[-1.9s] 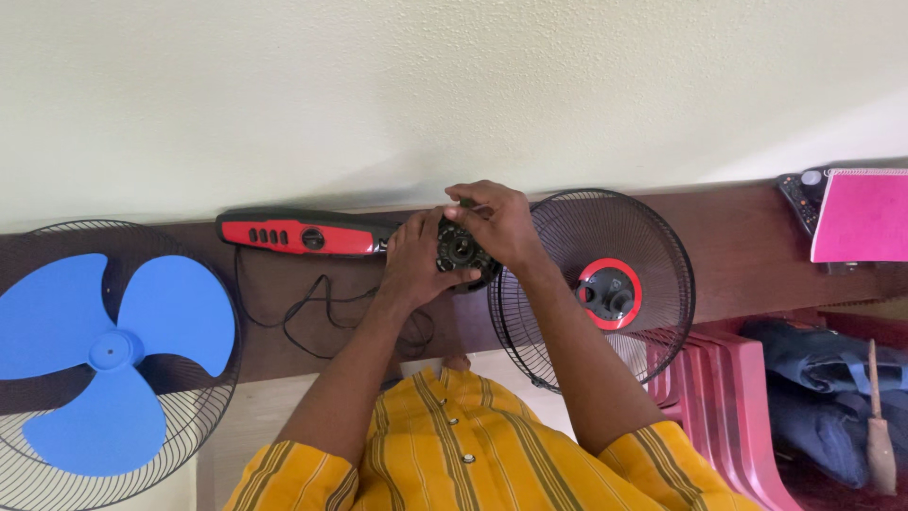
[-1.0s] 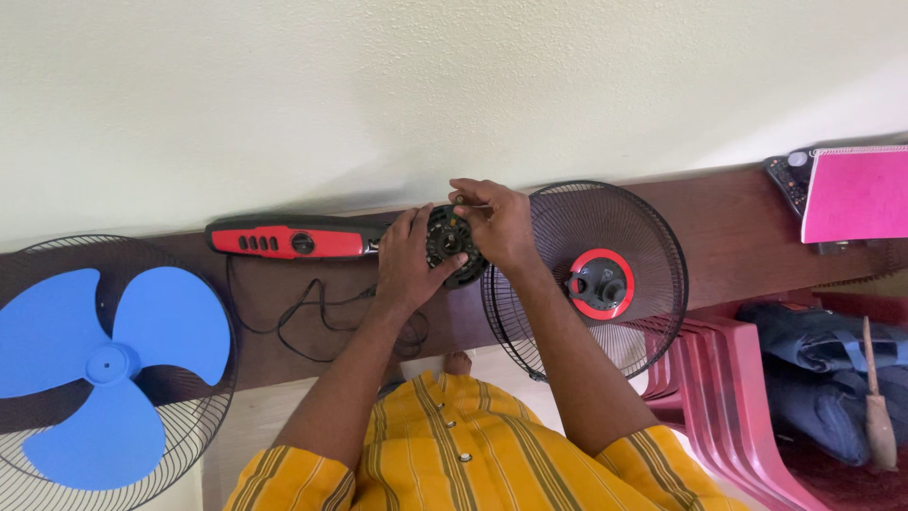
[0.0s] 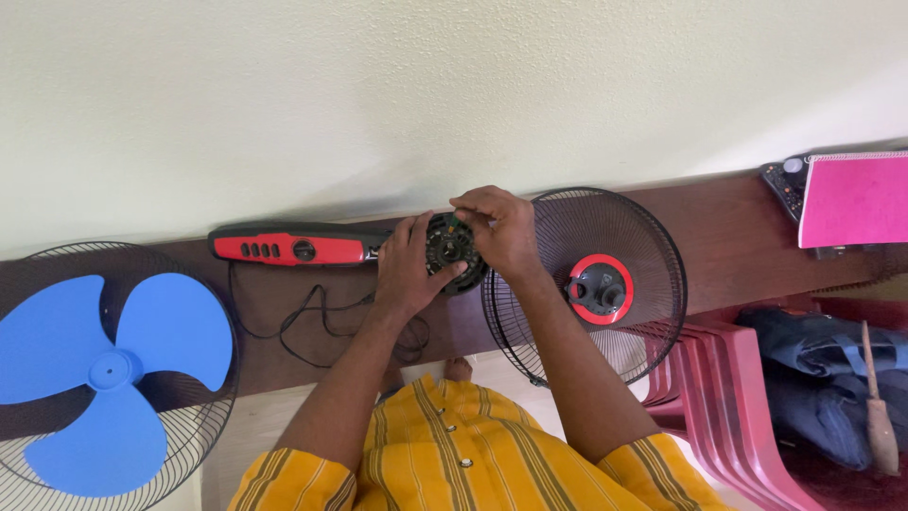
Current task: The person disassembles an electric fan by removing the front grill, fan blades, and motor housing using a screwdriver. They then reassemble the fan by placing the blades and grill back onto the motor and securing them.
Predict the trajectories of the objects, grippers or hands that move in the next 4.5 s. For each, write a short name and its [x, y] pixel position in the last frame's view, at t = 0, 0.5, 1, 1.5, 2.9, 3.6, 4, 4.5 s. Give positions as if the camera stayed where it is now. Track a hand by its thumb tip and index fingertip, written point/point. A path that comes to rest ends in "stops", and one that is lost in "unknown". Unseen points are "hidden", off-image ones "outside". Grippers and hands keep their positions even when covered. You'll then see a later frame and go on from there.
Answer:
small green and yellow screwdriver: [454, 221] [458, 222] [456, 223] [456, 221] [455, 221] [457, 220] [475, 232] [477, 233]
right hand: [461, 211]/[454, 198] [464, 210]/[462, 197] [463, 212]/[458, 200] [452, 219]/[455, 197] [453, 219]/[450, 201] [454, 222]/[453, 204] [480, 221]/[482, 207] [482, 223]/[485, 209]

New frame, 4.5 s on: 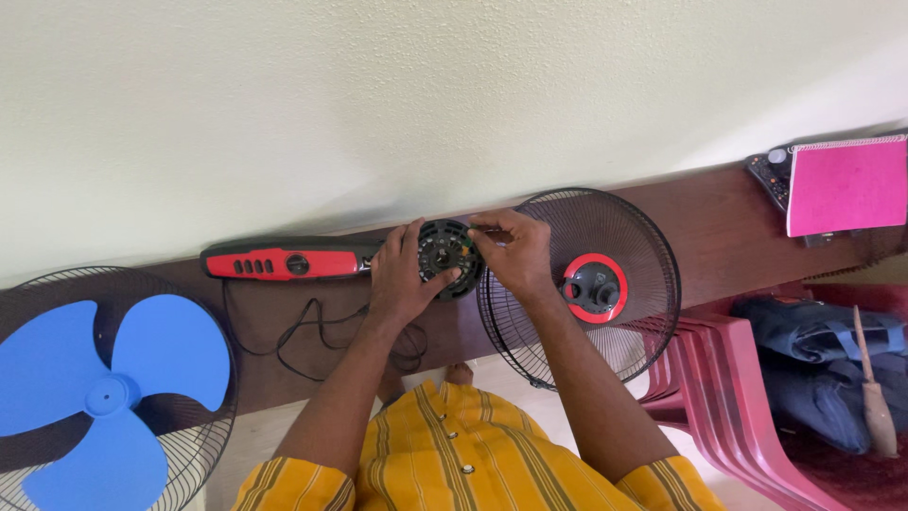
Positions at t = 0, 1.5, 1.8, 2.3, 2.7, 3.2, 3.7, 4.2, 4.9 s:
right hand: [473, 231]/[475, 218] [460, 238]/[471, 237] [441, 232]/[437, 228] [455, 213]/[456, 252] [470, 208]/[467, 219] [469, 233]/[459, 221] [481, 234]/[466, 226] [483, 234]/[476, 223] [472, 236]/[461, 236]

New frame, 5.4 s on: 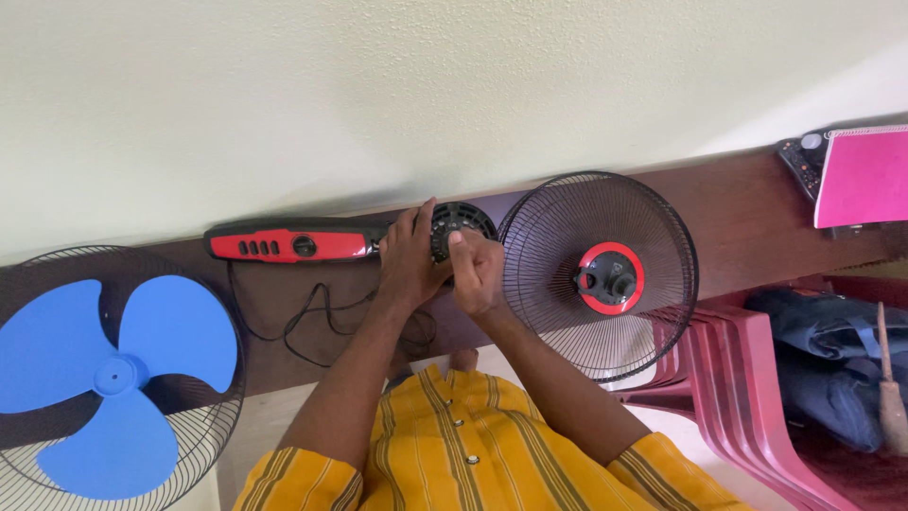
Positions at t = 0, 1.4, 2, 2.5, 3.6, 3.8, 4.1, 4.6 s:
right hand: [459, 232]/[461, 260] [469, 211]/[468, 209] [490, 193]/[483, 233] [473, 190]/[481, 230] [471, 224]/[488, 220] [469, 239]/[483, 237] [471, 239]/[478, 235] [472, 242]/[479, 243]

